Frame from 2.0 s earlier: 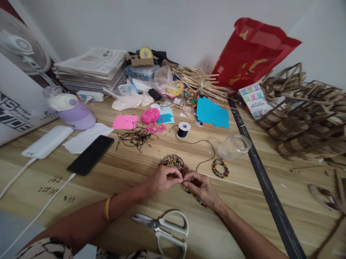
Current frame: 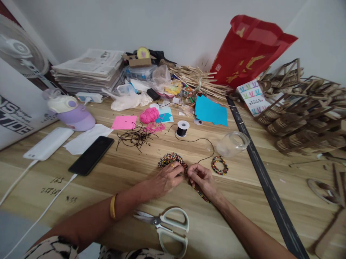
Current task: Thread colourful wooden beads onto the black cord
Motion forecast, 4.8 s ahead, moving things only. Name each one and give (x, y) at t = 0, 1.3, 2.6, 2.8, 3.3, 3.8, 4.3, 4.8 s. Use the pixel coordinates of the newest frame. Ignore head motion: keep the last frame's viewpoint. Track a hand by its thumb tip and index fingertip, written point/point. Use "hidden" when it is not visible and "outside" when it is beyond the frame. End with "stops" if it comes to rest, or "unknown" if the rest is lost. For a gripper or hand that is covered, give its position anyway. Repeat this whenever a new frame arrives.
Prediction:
black cord strung with colourful beads: (198, 191) (188, 185) stops
right hand: (188, 172)/(189, 175) (185, 178)/(187, 181) (184, 179)/(186, 182) (184, 180)/(186, 182) (184, 179)/(186, 182) (184, 179)/(186, 182) (184, 182)/(185, 181) (184, 183)/(185, 183)

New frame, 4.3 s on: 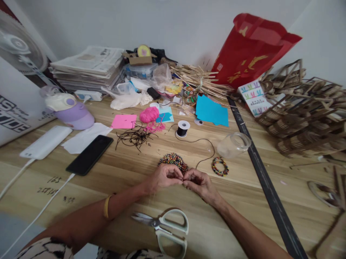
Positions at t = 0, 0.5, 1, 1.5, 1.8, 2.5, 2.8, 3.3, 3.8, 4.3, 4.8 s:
black cord strung with colourful beads: (187, 187) (187, 187) (197, 197) stops
small wooden bead: hidden hidden hidden hidden hidden hidden hidden (176, 175) (179, 178) (180, 180) (181, 181)
left hand: (184, 185)/(181, 180) (183, 180)/(182, 181) (183, 181)/(182, 182) (174, 167)/(174, 169) (169, 173)/(170, 175) (171, 175)/(170, 177) (174, 177)/(172, 178) (175, 175)/(175, 176) (178, 181)/(179, 179) stops

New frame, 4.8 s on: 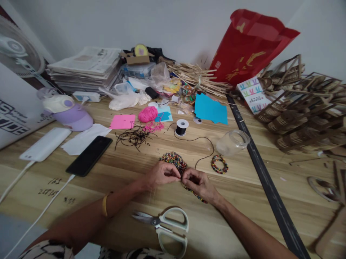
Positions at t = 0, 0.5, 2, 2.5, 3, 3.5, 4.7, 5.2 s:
black cord strung with colourful beads: (195, 194) (195, 194) (195, 195) (196, 196) (197, 196) (192, 190) (193, 197) (181, 195)
left hand: (180, 181)/(179, 179) (180, 182)/(180, 179) (179, 182)/(180, 180) (180, 183)/(180, 182) (181, 182)/(180, 182) (178, 182)/(174, 181) (176, 189)/(173, 188) (176, 180)/(176, 181)
right hand: (182, 180)/(184, 183) (182, 181)/(184, 184) (182, 182)/(184, 185) (181, 183)/(184, 185) (181, 184)/(182, 184) (185, 179)/(186, 188) (190, 175)/(190, 173) (176, 187)/(179, 184)

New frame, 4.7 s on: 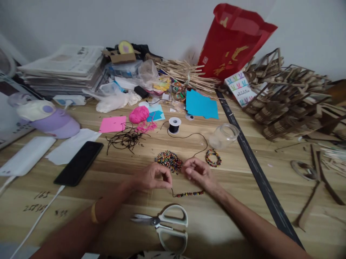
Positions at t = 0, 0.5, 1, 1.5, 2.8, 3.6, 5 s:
black cord strung with colourful beads: (189, 194) (178, 193) (178, 192) (179, 195) stops
left hand: (173, 188)/(170, 187) (172, 179)/(172, 180) (167, 176)/(168, 177) (166, 180)/(168, 182) (150, 171)/(152, 171) (157, 172)/(158, 173) (165, 174)/(165, 176)
right hand: (185, 173)/(185, 171) (173, 186)/(176, 183) (172, 180)/(173, 184) (171, 182)/(173, 185) stops

